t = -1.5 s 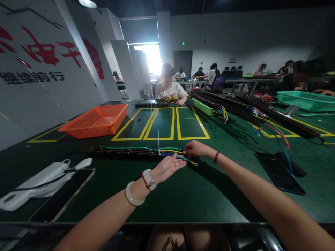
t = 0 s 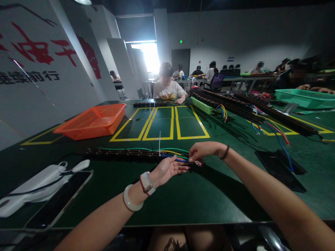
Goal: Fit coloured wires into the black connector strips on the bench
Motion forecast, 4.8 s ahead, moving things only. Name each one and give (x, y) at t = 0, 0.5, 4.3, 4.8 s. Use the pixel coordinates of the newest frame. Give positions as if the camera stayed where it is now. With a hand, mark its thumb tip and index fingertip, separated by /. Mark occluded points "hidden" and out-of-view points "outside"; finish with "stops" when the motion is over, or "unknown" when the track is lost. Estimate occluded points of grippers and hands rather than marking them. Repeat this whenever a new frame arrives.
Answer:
right hand: (190, 162)/(192, 163) (188, 151)/(191, 154) unknown

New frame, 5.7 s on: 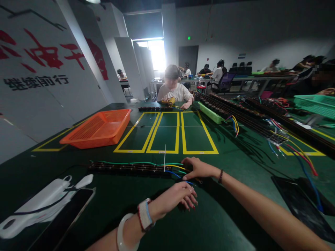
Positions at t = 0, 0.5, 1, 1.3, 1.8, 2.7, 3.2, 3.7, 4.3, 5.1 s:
left hand: (195, 188)/(196, 195) (185, 167)/(192, 172) (182, 163)/(185, 164) (181, 163)/(185, 164) (181, 161)/(187, 164) (181, 161)/(187, 163) (181, 161)/(186, 162) (182, 162)/(186, 162) (181, 162)/(186, 165) (182, 163)/(186, 165)
right hand: (184, 180)/(182, 165) (184, 170)/(185, 171) (184, 169)/(182, 168) (186, 167)/(186, 165) (189, 171)/(189, 169) (188, 161)/(187, 162) (189, 158)/(187, 159) (186, 156)/(185, 156) (182, 151)/(180, 152) (175, 154)/(175, 154)

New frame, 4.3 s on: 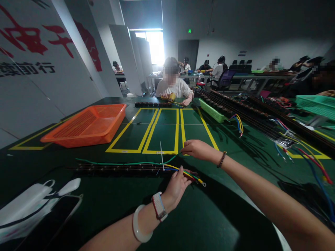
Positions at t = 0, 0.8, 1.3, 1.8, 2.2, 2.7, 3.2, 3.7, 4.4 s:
right hand: (183, 153)/(181, 154) (176, 156)/(175, 156) (176, 160)/(176, 162) (179, 156)/(178, 157) (178, 157)/(179, 160) (179, 159)/(180, 158) (183, 162)/(180, 161) (187, 166)/(191, 166) (194, 171)/(194, 169)

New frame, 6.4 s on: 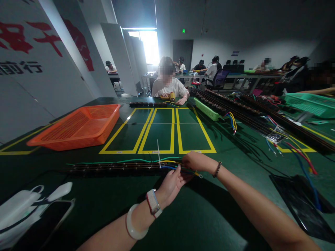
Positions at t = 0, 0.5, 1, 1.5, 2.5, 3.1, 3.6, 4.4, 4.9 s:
left hand: (181, 165)/(186, 166) (180, 164)/(186, 165) (181, 166)/(186, 169) (181, 165)/(186, 168) (181, 166)/(185, 167) (180, 165)/(185, 171) (181, 166)/(185, 167) (186, 168)/(197, 184) (184, 167)/(198, 185)
right hand: (185, 164)/(184, 167) (184, 160)/(186, 163) (185, 164)/(186, 168) (183, 161)/(185, 164) (191, 164)/(195, 164) (190, 167)/(193, 169) (187, 176)/(185, 172) (189, 169)/(185, 171) (180, 157)/(177, 157)

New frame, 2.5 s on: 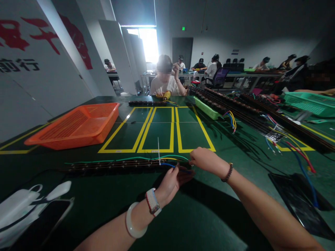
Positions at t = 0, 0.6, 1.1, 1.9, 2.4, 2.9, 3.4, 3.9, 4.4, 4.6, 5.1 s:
left hand: (180, 165)/(185, 166) (179, 164)/(185, 170) (180, 165)/(185, 166) (185, 167)/(196, 183) (184, 166)/(198, 184) (182, 165)/(196, 182) (178, 163)/(182, 164) stops
right hand: (191, 162)/(194, 163) (190, 166)/(193, 168) (187, 174)/(185, 171) (189, 168)/(185, 170) (179, 156)/(177, 156) (177, 168)/(182, 169) (178, 166)/(180, 168) (183, 162)/(185, 163) (185, 165)/(187, 165) (183, 156)/(186, 157) (179, 154)/(181, 158)

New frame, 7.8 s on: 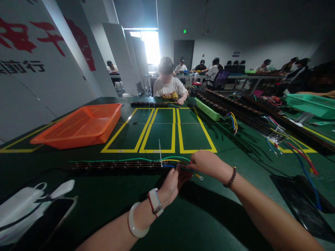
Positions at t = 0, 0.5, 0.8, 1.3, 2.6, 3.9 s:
black connector strip with zip-tied coloured wires: (141, 165) (141, 165) (141, 164) (141, 164) (141, 166) (141, 174)
left hand: (181, 165)/(186, 165) (180, 163)/(188, 167) (180, 165)/(187, 170) (179, 166)/(185, 171) (184, 167)/(195, 185) (189, 175)/(198, 194)
right hand: (188, 167)/(196, 165) (196, 163)/(196, 164) (195, 161)/(194, 164) (185, 173)/(190, 170) (190, 173)/(188, 176) (184, 176)/(186, 179)

